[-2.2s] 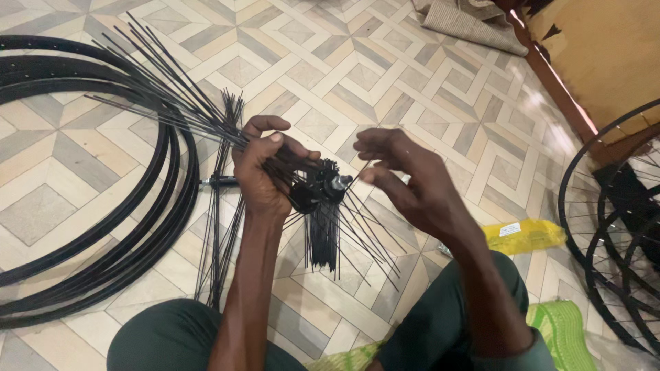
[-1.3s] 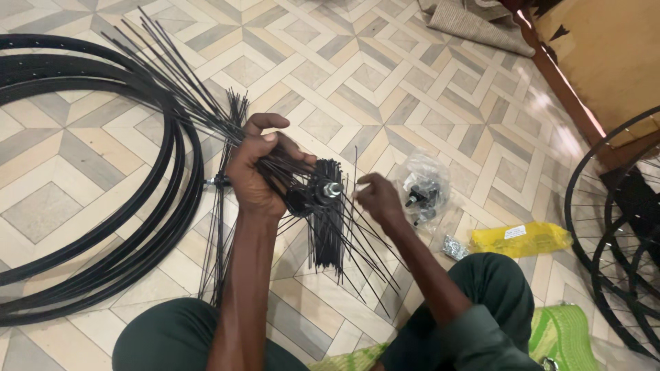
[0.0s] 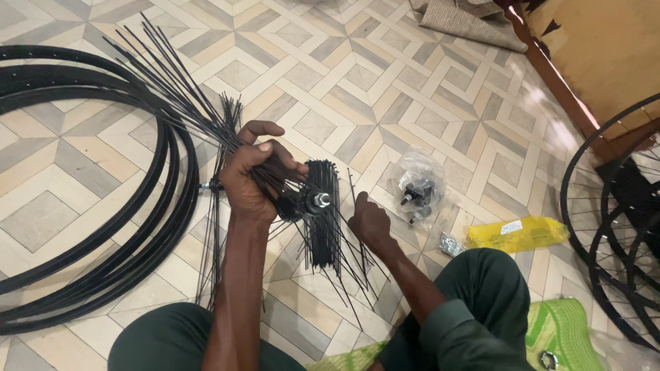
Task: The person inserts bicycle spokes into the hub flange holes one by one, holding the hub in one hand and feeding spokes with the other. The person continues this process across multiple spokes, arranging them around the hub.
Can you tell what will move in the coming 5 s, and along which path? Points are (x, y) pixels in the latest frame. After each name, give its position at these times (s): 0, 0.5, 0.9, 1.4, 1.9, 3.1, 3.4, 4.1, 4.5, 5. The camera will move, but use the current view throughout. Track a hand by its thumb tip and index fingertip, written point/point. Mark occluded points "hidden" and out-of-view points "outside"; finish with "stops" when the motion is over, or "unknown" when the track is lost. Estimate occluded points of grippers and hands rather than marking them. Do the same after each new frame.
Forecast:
black hub laced with spokes: (305, 203) (309, 197) (310, 185) (317, 186) (318, 188) (324, 174) (269, 156) (230, 190) stops
single black spoke: hidden (371, 225) (484, 123) (450, 124) (456, 123) hidden hidden hidden hidden hidden
left hand: (263, 145)/(277, 128) (266, 145)/(275, 129) (264, 142)/(268, 127) (271, 140)/(277, 127) (275, 142)/(280, 127) (339, 88)/(334, 93) (268, 79)/(261, 88) (237, 141)/(212, 132) (244, 142)/(213, 128) (239, 142)/(222, 136)
right hand: (357, 217)/(363, 207) (371, 215)/(376, 201) (445, 142)/(453, 132) (402, 151)/(415, 137) (404, 149)/(417, 137) (357, 161)/(288, 170) (265, 260)/(261, 255) (212, 307)/(224, 285) (244, 297)/(253, 271) (226, 302)/(239, 271)

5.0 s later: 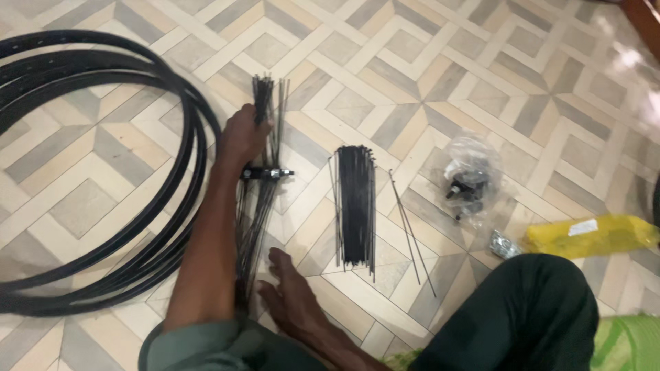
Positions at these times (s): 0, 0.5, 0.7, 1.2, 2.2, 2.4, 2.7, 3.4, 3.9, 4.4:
black bicycle hub: (461, 191) (461, 191) (459, 185) (464, 184) (451, 226) (387, 219) (374, 212) (334, 224) (336, 229) (347, 228)
clear plastic hub wrapper: hidden (451, 180) (448, 179) (447, 184) (425, 234) (383, 223) (371, 213) (428, 236) (457, 167) (469, 163)
left hand: (272, 121)/(255, 115) (326, 145)/(320, 128) (355, 186)/(355, 172) (351, 189)/(354, 183) (412, 211)/(424, 200) (344, 184)/(372, 187) (326, 186)/(358, 183) (314, 185)/(320, 190) (319, 192)/(320, 195) (328, 192)/(331, 195)
right hand: (260, 284)/(272, 253) (448, 206)/(444, 193) (447, 200)/(437, 182) (451, 182)/(444, 174) (427, 193)/(424, 188) (406, 207)/(412, 184) (377, 238)/(384, 222) (458, 214)/(455, 210) (453, 178)/(471, 164) (445, 192)/(460, 177)

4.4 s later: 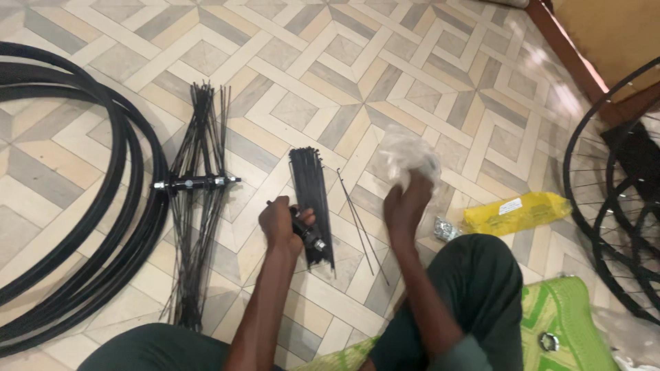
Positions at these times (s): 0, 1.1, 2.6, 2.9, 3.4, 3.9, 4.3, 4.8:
black bicycle hub: (303, 230) (288, 180) (305, 141) (316, 146) (320, 144) (323, 145) (327, 147) (338, 163)
clear plastic hub wrapper: (409, 157) (401, 186) stops
small bunch of black spokes: hidden (395, 187) (504, 98) (493, 88) (498, 97) (493, 104) (486, 119) (417, 115)
left hand: (286, 197)/(289, 200) (287, 172)/(280, 167) (306, 155)/(310, 139) (316, 160)/(322, 146) (319, 159)/(326, 145) (322, 159)/(329, 140) (324, 162)/(331, 145) (328, 174)/(339, 158)
right hand: (397, 186)/(409, 171) (379, 182)/(379, 177) (464, 106)/(475, 84) (452, 93)/(466, 72) (461, 99)/(476, 80) (456, 105)/(469, 89) (451, 115)/(467, 103) (403, 138)/(404, 127)

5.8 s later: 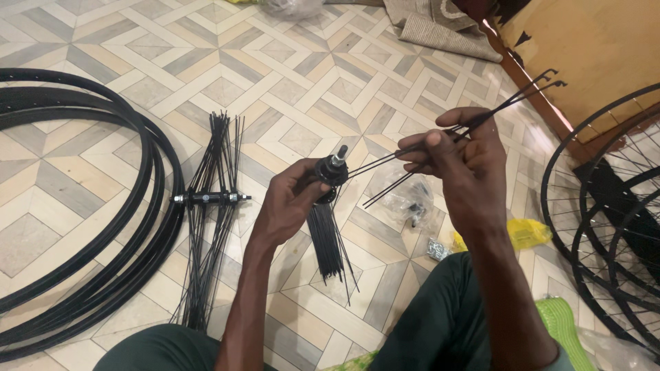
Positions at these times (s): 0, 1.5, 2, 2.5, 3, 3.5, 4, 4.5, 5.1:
black bicycle hub: (330, 172) (331, 169) (336, 171) (330, 165) (331, 162) (329, 160) (325, 159) stops
small bunch of black spokes: (459, 134) (450, 123) (413, 137) (425, 145) (423, 143) hidden hidden hidden hidden
small bunch of black spokes: hidden hidden hidden hidden hidden hidden (331, 232) (363, 222) (369, 229)
left hand: (326, 186)/(332, 168) (329, 185)/(325, 166) (331, 187)/(329, 168) (327, 182)/(324, 162) (328, 179)/(325, 159) (323, 178)/(322, 157) (319, 178)/(319, 152) (315, 173)/(316, 145) (315, 174)/(317, 148)
right hand: (436, 132)/(443, 122) (431, 119)/(445, 107) (400, 136)/(404, 128) (407, 145)/(415, 138) (400, 144)/(408, 137) (343, 219)/(351, 208) (328, 222)/(333, 217) (361, 220)/(357, 213) (352, 234)/(352, 226)

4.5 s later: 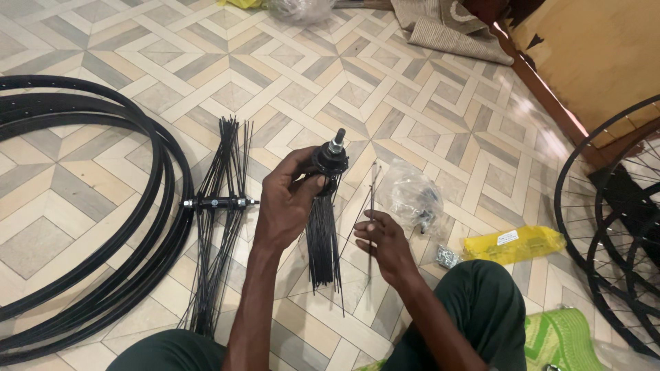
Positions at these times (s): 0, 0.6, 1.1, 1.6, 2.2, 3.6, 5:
small bunch of black spokes: (371, 227) (376, 234) (458, 163) (446, 149) (397, 163) (439, 137) hidden
single black spoke: hidden hidden hidden (384, 227) (384, 227) (384, 227) (445, 143)
right hand: (369, 225)/(364, 217) (360, 239)/(360, 231) (425, 172)/(434, 147) (403, 159)/(417, 139) (390, 188)/(389, 181) (410, 145)/(423, 138) (422, 165)/(478, 126)

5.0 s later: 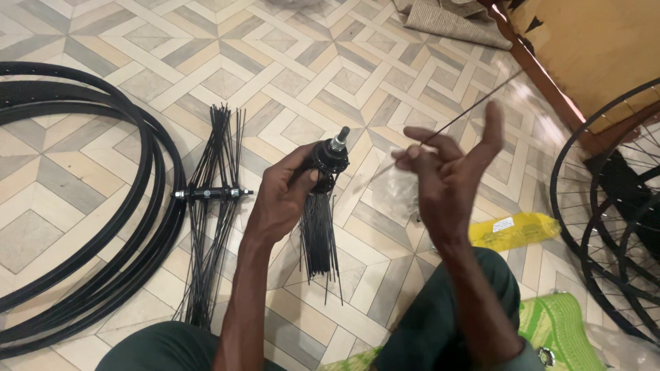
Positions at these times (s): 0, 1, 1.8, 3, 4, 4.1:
black bicycle hub: (330, 158) (343, 162) (344, 157) (274, 139) (272, 143) (270, 144)
left hand: (318, 173)/(329, 145) (326, 177)/(344, 149) (330, 172)/(341, 140) (277, 155)/(266, 129) (263, 159)/(265, 130) (264, 159)/(266, 132)
right hand: (418, 152)/(476, 112) (335, 216)/(356, 152) (319, 248)/(306, 224) (330, 224)/(347, 216) (361, 215)/(367, 212) (366, 210)/(367, 211)

